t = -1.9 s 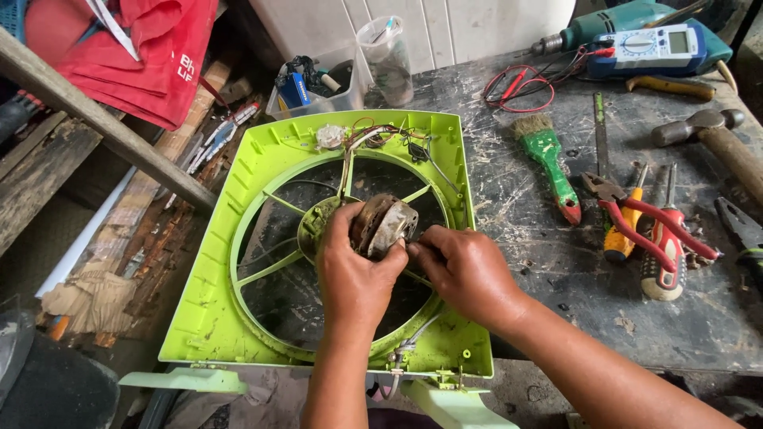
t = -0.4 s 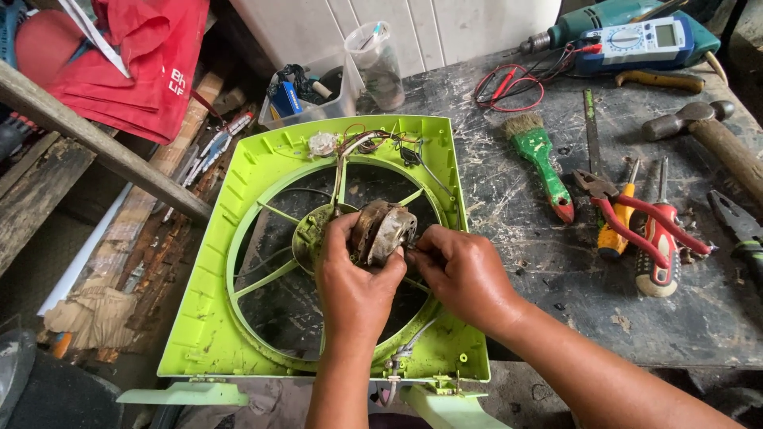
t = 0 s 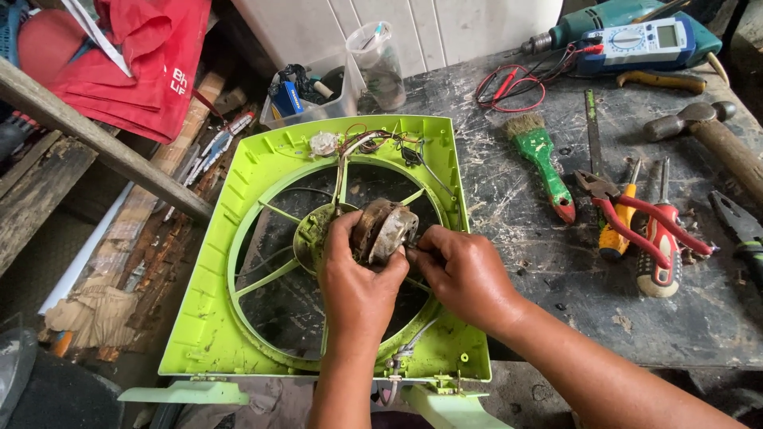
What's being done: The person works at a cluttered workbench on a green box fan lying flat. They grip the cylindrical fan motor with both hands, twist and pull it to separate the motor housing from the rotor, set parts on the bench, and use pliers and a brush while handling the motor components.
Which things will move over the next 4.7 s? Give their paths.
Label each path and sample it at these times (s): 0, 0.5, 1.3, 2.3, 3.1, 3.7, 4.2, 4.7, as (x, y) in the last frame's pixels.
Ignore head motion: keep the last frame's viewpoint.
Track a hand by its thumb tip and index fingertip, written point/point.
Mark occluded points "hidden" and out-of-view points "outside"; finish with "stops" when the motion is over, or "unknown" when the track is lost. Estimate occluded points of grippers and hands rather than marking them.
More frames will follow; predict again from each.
fan motor stator half with copper windings: (372, 229) (375, 230) (373, 228) (367, 233) (372, 237) (368, 245) (372, 240) (356, 217)
metal motor end cover with rotor: (395, 236) (398, 237) (396, 234) (389, 239) (392, 246) (385, 253) (389, 248) (372, 224)
green paintbrush with red tip: (540, 162) (540, 162) (540, 162) (540, 162) (572, 80) (454, 158) (437, 153) (496, 118)
left hand: (399, 255)/(363, 217) (399, 256)/(364, 218) (400, 256)/(364, 222) (402, 261)/(355, 235) (395, 279)/(358, 241) (394, 271)/(355, 236) (394, 263)/(360, 224) (371, 248)/(336, 221)
right hand: (419, 256)/(420, 255) (418, 257)/(422, 257) (420, 259)/(425, 255) (410, 265)/(424, 266) (565, 90)/(574, 69) (419, 164)/(444, 141) (423, 164)/(429, 135) (475, 119)/(496, 104)

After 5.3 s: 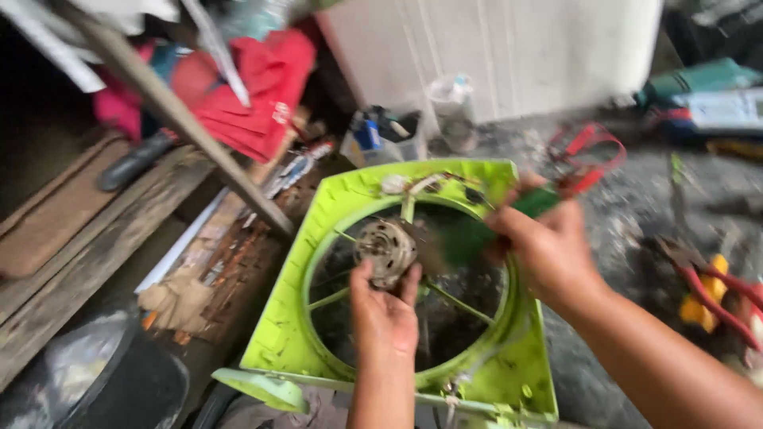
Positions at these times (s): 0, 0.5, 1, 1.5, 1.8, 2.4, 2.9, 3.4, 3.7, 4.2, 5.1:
fan motor stator half with copper windings: (381, 254) (388, 249) (395, 264) (422, 256) (417, 265) (418, 260) (397, 263) (403, 260) (400, 259) (409, 258) (412, 261)
metal motor end cover with rotor: (387, 248) (398, 243) (398, 252) (439, 266) (438, 266) (436, 266) (419, 264) (423, 261) (422, 259) (429, 262) (433, 265)
green paintbrush with red tip: (507, 223) (478, 297) (534, 230) (491, 197) (498, 201) (573, 169) (586, 267) (575, 260) stops
left hand: (366, 262)/(377, 252) (378, 253)/(400, 249) (406, 263)/(380, 252) (453, 281)/(374, 227) (447, 288)/(366, 229) (438, 287)/(362, 226) (414, 276)/(395, 252) (441, 275)/(402, 248) (429, 277)/(396, 250) (431, 280)/(396, 246) (434, 280)/(404, 249)
right hand: (490, 215)/(505, 219) (453, 305)/(465, 299) (519, 235)/(522, 222) (467, 210)/(476, 199) (456, 222)/(464, 207) (553, 182)/(558, 167) (617, 276)/(571, 261) (436, 275)/(457, 282) (449, 279)/(457, 271) (459, 283)/(462, 281) (457, 280)/(465, 290)

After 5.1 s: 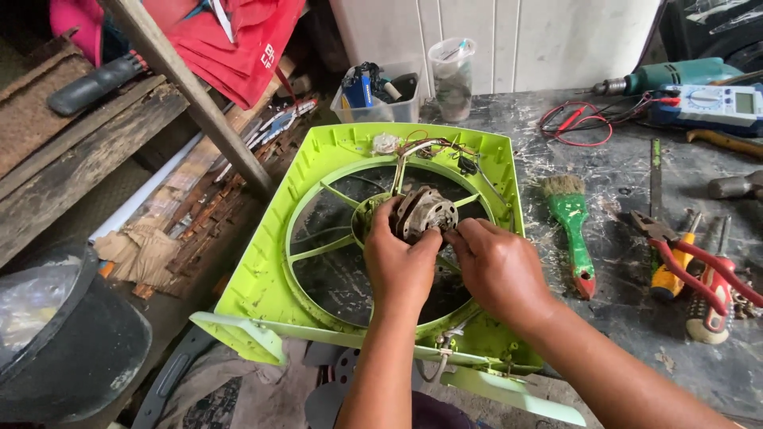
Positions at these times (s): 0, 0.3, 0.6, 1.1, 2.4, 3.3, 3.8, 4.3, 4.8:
fan motor stator half with copper windings: (414, 212) (410, 212) (411, 212) (396, 211) (398, 224) (411, 228) (419, 230) (407, 235) (417, 243)
metal motor end cover with rotor: (434, 219) (431, 219) (430, 219) (425, 216) (414, 199) (492, 200) (506, 207) (559, 230) (570, 266)
left hand: (437, 232)/(405, 201) (436, 234)/(402, 202) (433, 233)/(402, 204) (396, 196)/(387, 192) (361, 223)/(381, 207) (373, 214)/(375, 213) (383, 215)/(378, 212) (373, 216)/(376, 213) (387, 226)/(382, 219)
right hand: (456, 237)/(462, 247) (453, 238)/(459, 242) (452, 239)/(455, 237) (413, 253)/(423, 178) (414, 231)/(410, 164) (531, 181)/(482, 192) (544, 197)/(493, 194) (601, 227)/(554, 214) (615, 266)/(556, 245)

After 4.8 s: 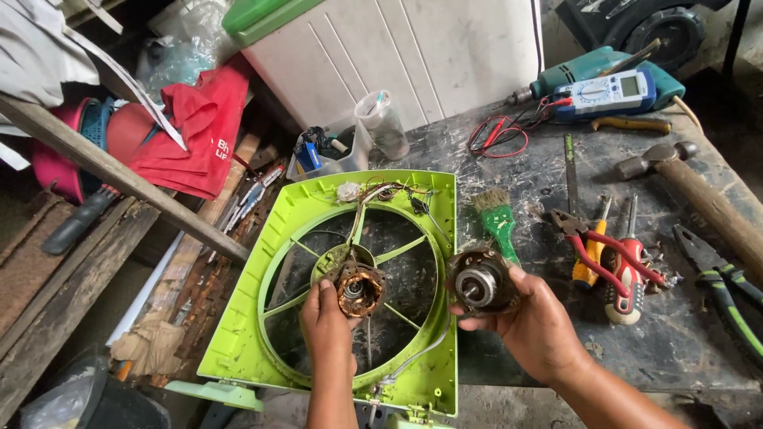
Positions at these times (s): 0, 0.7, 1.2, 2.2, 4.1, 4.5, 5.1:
fan motor stator half with copper windings: (358, 290) (349, 274) stops
metal motor end cover with rotor: (480, 282) (478, 290) (488, 289) (506, 288) (484, 279) (489, 275) (470, 289)
oil bottle with red nozzle: hidden hidden hidden hidden outside outside (559, 238)
left hand: (323, 284)/(327, 275) (314, 288)/(313, 271) (320, 290)/(318, 270) (325, 285)/(298, 269) (515, 306)/(466, 248) (520, 308)/(467, 246) (503, 322)/(463, 267)
right hand: (511, 275)/(470, 265) (508, 279)/(470, 268) (520, 278)/(480, 270) (537, 270)/(482, 278) (752, 285)/(744, 272) (718, 242)/(689, 179) (592, 250)/(535, 225)

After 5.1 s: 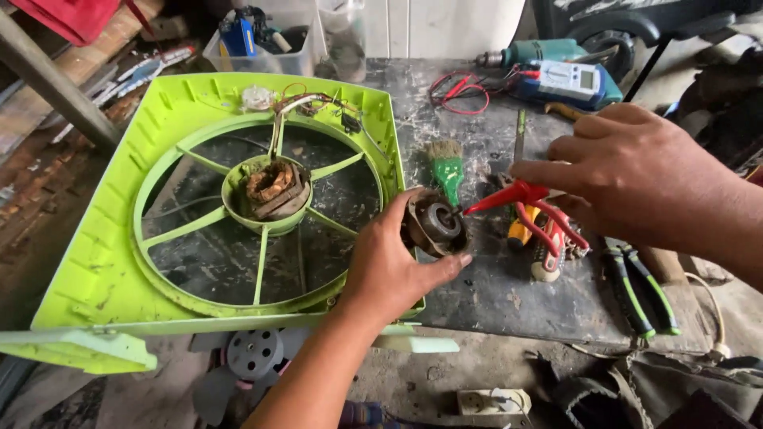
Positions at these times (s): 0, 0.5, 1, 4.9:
metal motor end cover with rotor: (438, 223) (443, 223) (440, 222) (407, 226)
oil bottle with red nozzle: (531, 191) (523, 189) (518, 180) hidden
left hand: (468, 261)/(433, 199) (473, 264)/(435, 195) (472, 256)/(432, 199) (399, 233)/(386, 199)
right hand: (554, 209)/(513, 172) (574, 193)/(519, 165) (564, 186)/(511, 158) unknown

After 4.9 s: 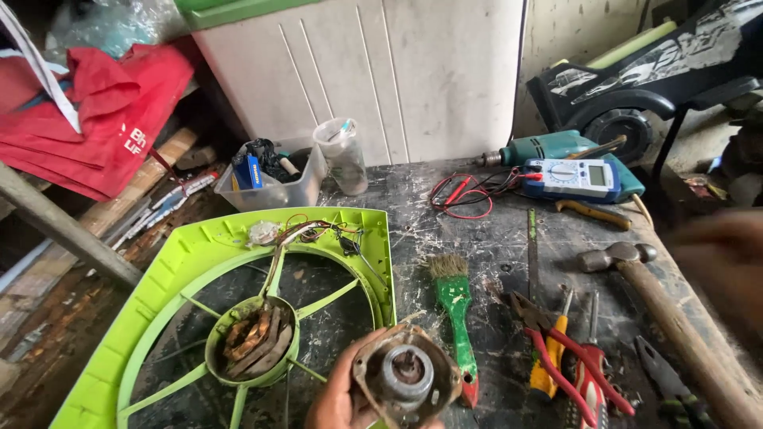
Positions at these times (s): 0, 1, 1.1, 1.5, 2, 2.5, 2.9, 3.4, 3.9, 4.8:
metal motor end cover with rotor: (405, 375) (417, 376) (416, 375) (417, 377) (414, 378) (403, 385) (401, 385) (399, 391) (399, 391) (440, 402)
left hand: (394, 390)/(382, 338) (443, 416)/(408, 343) (442, 416)/(406, 342) (442, 416)/(412, 342) (436, 418)/(413, 342) (429, 428)/(407, 356) (427, 428)/(408, 360) outside/(406, 363) outside/(406, 359) outside/(420, 357)

